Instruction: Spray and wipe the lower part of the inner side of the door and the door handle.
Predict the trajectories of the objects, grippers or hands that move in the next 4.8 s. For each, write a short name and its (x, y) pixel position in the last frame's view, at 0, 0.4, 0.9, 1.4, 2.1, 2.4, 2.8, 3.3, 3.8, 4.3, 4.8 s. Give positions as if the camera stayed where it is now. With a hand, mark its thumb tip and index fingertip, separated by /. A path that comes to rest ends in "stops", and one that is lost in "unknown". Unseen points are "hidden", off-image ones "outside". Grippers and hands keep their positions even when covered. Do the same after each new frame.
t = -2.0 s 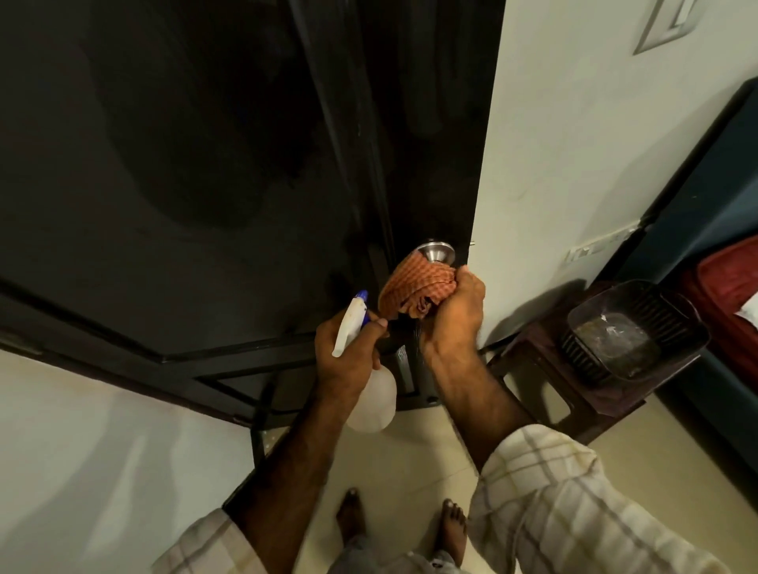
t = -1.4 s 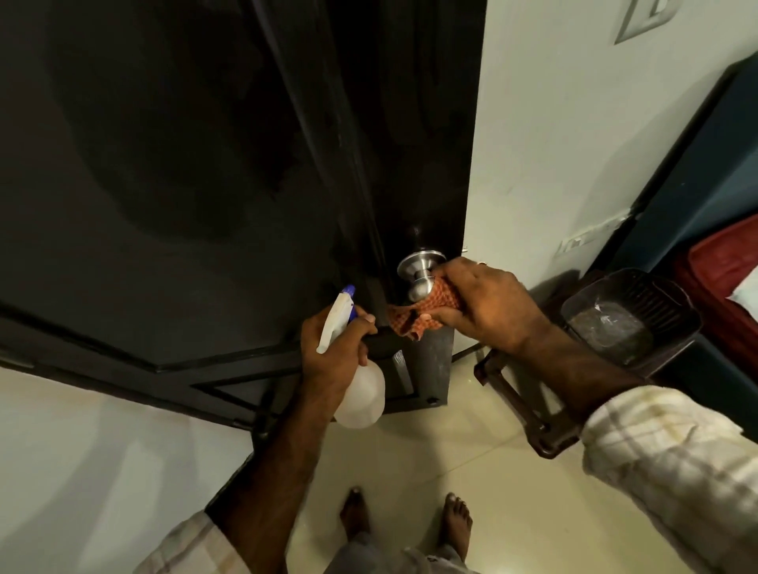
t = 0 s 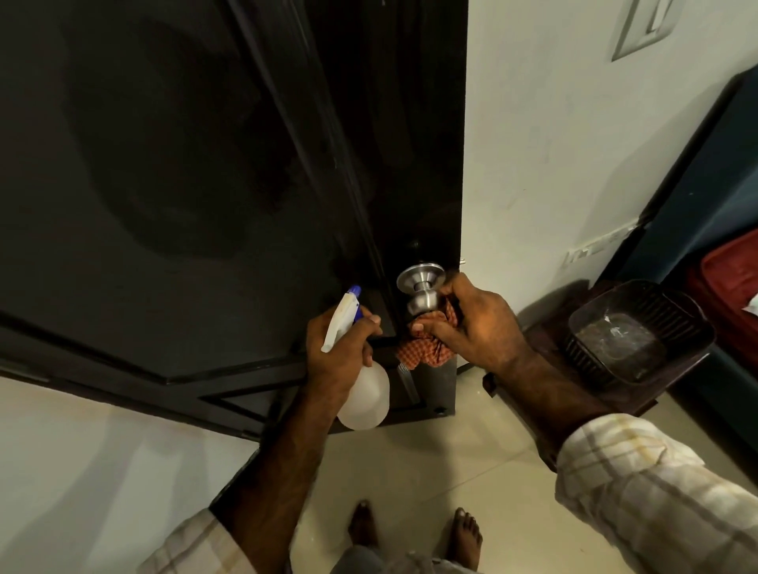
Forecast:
white spray bottle with blue nozzle: (360, 375) (356, 373) (337, 379) (291, 383) (278, 379) (301, 376) (327, 375) (338, 374) (339, 353) (325, 353) (341, 337)
orange checked cloth: (429, 341) (440, 327) (401, 315) (396, 309) (434, 289) (405, 294) (414, 326) (427, 271) (441, 261) (444, 257) (422, 252)
left hand: (369, 318)/(365, 321) (367, 315)/(360, 315) (347, 320)/(345, 322) (312, 332)/(313, 336) (306, 327)/(304, 326) (326, 326)/(325, 328) (347, 322)/(348, 326) (352, 320)/(342, 315) (355, 295)/(350, 297) (340, 297)/(324, 289) (358, 283)/(337, 271)
right hand: (420, 320)/(441, 289) (476, 295)/(458, 307) (417, 277)/(420, 266) (397, 300)/(436, 280) (443, 325)/(427, 310) (435, 289)/(437, 288) (413, 322)/(434, 284) (388, 303)/(410, 277) (402, 278)/(444, 260) (420, 253)/(438, 254) (404, 302)/(382, 268)

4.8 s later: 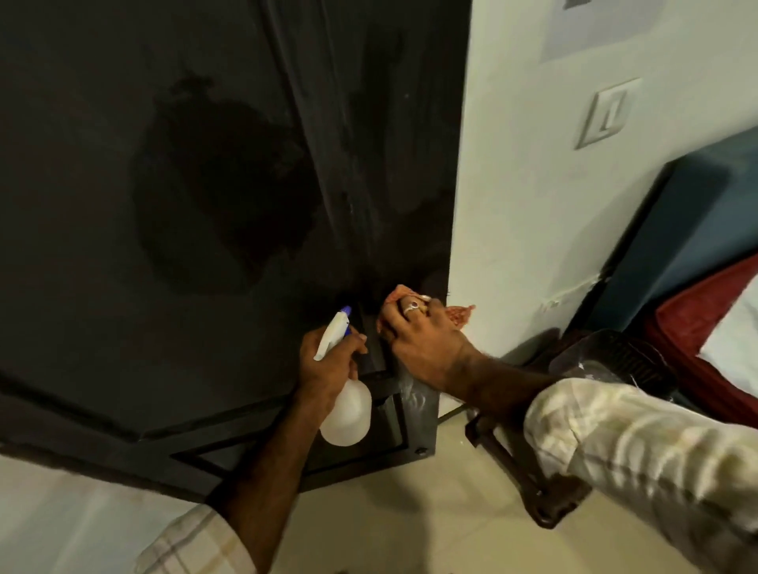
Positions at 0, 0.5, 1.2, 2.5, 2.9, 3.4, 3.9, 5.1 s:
white spray bottle with blue nozzle: (343, 391) (328, 396) (270, 355) (227, 190) (251, 185) (5, 55) outside outside
orange checked cloth: (420, 305) (460, 304) (347, 253) (286, 38) (313, 141) outside outside outside
dark wooden door with steel knob: (231, 237) (231, 237) (128, 203) (51, 145) (151, 167) stops
left hand: (361, 336)/(340, 324) (346, 337)/(332, 332) (274, 277)/(276, 277) (236, 69)/(241, 80) (242, 47)/(218, 58) outside outside outside
right hand: (404, 354)/(383, 321) (442, 297)/(460, 309) (355, 255)/(355, 223) (322, 53)/outside (361, 157)/(310, 105) unknown

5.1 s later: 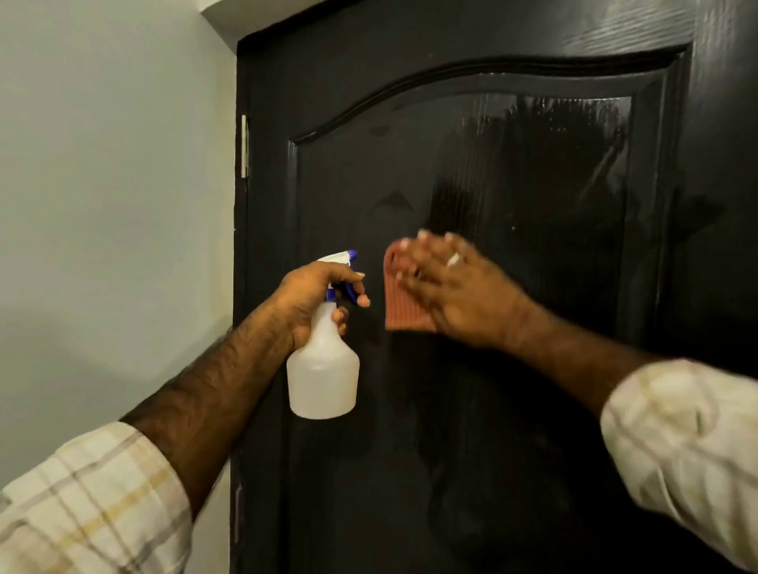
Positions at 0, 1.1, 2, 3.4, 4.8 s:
white spray bottle with blue nozzle: (323, 355) (222, 317) (263, 209) (346, 172) (471, 106)
orange checked cloth: (405, 291) (292, 372) (313, 146) (429, 32) outside
left hand: (361, 281)/(363, 292) (247, 251)/(252, 261) (287, 151)/(293, 156) (369, 101)/(374, 104) (503, 23)/(511, 20)
right hand: (417, 309)/(405, 271) (310, 386)/(301, 359) (310, 156)/(311, 140) (429, 43)/outside outside

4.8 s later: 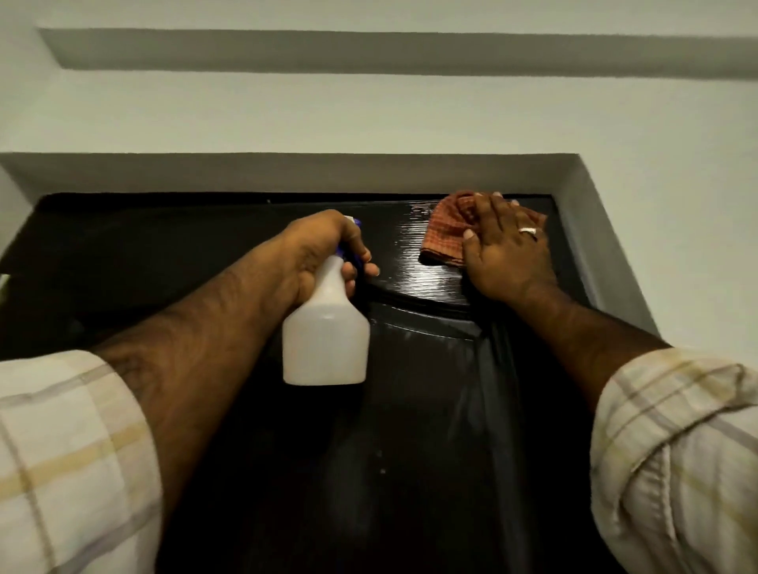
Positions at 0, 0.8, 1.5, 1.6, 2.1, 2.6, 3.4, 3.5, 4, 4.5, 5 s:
white spray bottle with blue nozzle: (327, 322) (406, 434) outside outside outside outside hidden hidden hidden hidden hidden
orange checked cloth: (456, 227) (482, 336) (478, 457) outside (493, 377) outside outside outside hidden hidden hidden
left hand: (359, 258)/(366, 257) (454, 349)/(453, 348) (459, 496)/(464, 508) (469, 522)/(474, 531) outside outside outside outside unknown
right hand: (469, 233)/(482, 199) (492, 358)/(487, 306) (502, 475)/(500, 433) outside/(520, 554) (521, 380)/(515, 341) outside outside outside unknown

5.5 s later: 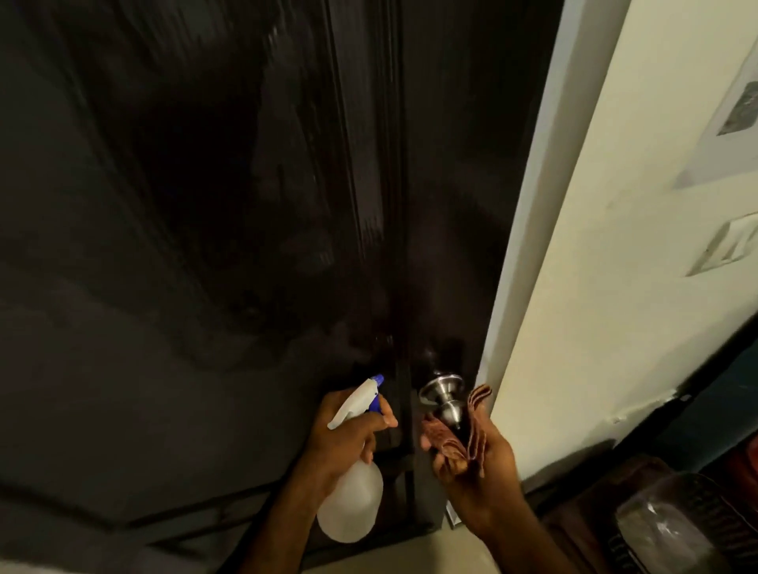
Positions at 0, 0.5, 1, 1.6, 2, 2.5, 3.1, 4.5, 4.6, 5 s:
white spray bottle with blue nozzle: (351, 479) (385, 492) (391, 508) outside outside outside outside outside outside outside
orange checked cloth: (459, 432) (462, 416) (443, 456) (469, 476) outside outside outside (74, 382) (101, 431) outside
dark wooden door with steel knob: (237, 278) (258, 275) (258, 278) (239, 343) outside outside stops
left hand: (388, 418)/(385, 417) (410, 430)/(404, 417) (413, 441)/(409, 432) (403, 510)/(387, 477) outside outside outside outside outside outside
right hand: (470, 403)/(431, 406) (465, 426)/(439, 402) (464, 387)/(433, 398) (450, 493)/(475, 453) (482, 572)/(521, 567) outside/(479, 560) outside (101, 411)/(51, 355) (142, 469)/(116, 430) outside

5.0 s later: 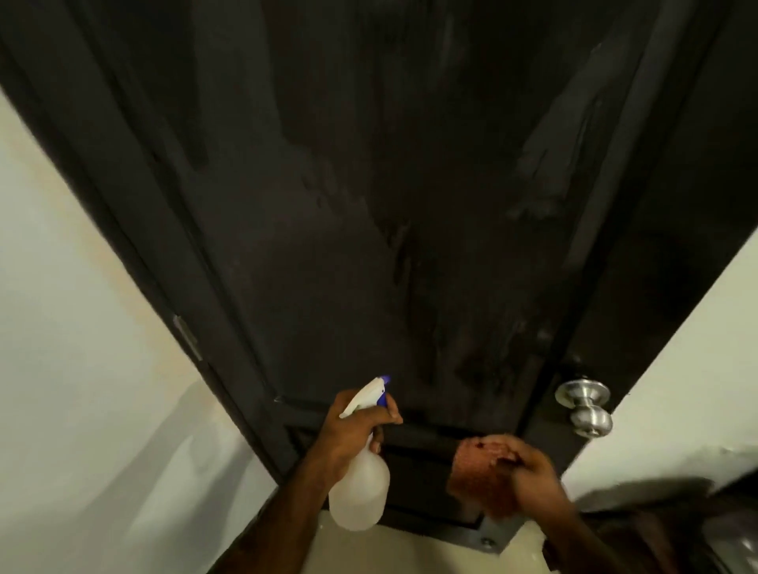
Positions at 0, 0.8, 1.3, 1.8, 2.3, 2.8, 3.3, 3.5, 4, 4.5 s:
white spray bottle with blue nozzle: (360, 470) (470, 470) (384, 475) (302, 426) (244, 389) (222, 408) (367, 464) (433, 480) (502, 493) (499, 442)
orange checked cloth: (481, 473) (577, 466) (429, 340) (361, 360) (302, 347) (280, 330) (482, 431) (541, 465) (572, 465) (559, 426)
dark wooden door with steel knob: (385, 260) (423, 262) (411, 260) (375, 242) (387, 249) (387, 249) (387, 249) (387, 249) (375, 253) (379, 251)
left hand: (395, 416)/(386, 407) (519, 432)/(513, 429) (407, 417)/(403, 404) (321, 370)/(315, 364) (253, 336)/(256, 334) (225, 358)/(232, 355) (396, 415)/(396, 417) (462, 432)/(465, 431) (529, 440)/(525, 435) (527, 397)/(517, 387)
right hand: (498, 476)/(482, 461) (585, 397)/(579, 425) (451, 350)/(440, 314) (385, 373)/(366, 347) (322, 351)/(305, 340) (300, 329)/(278, 310) (501, 438)/(495, 408) (564, 468)/(549, 441) (585, 402)/(574, 428) (571, 373)/(567, 397)

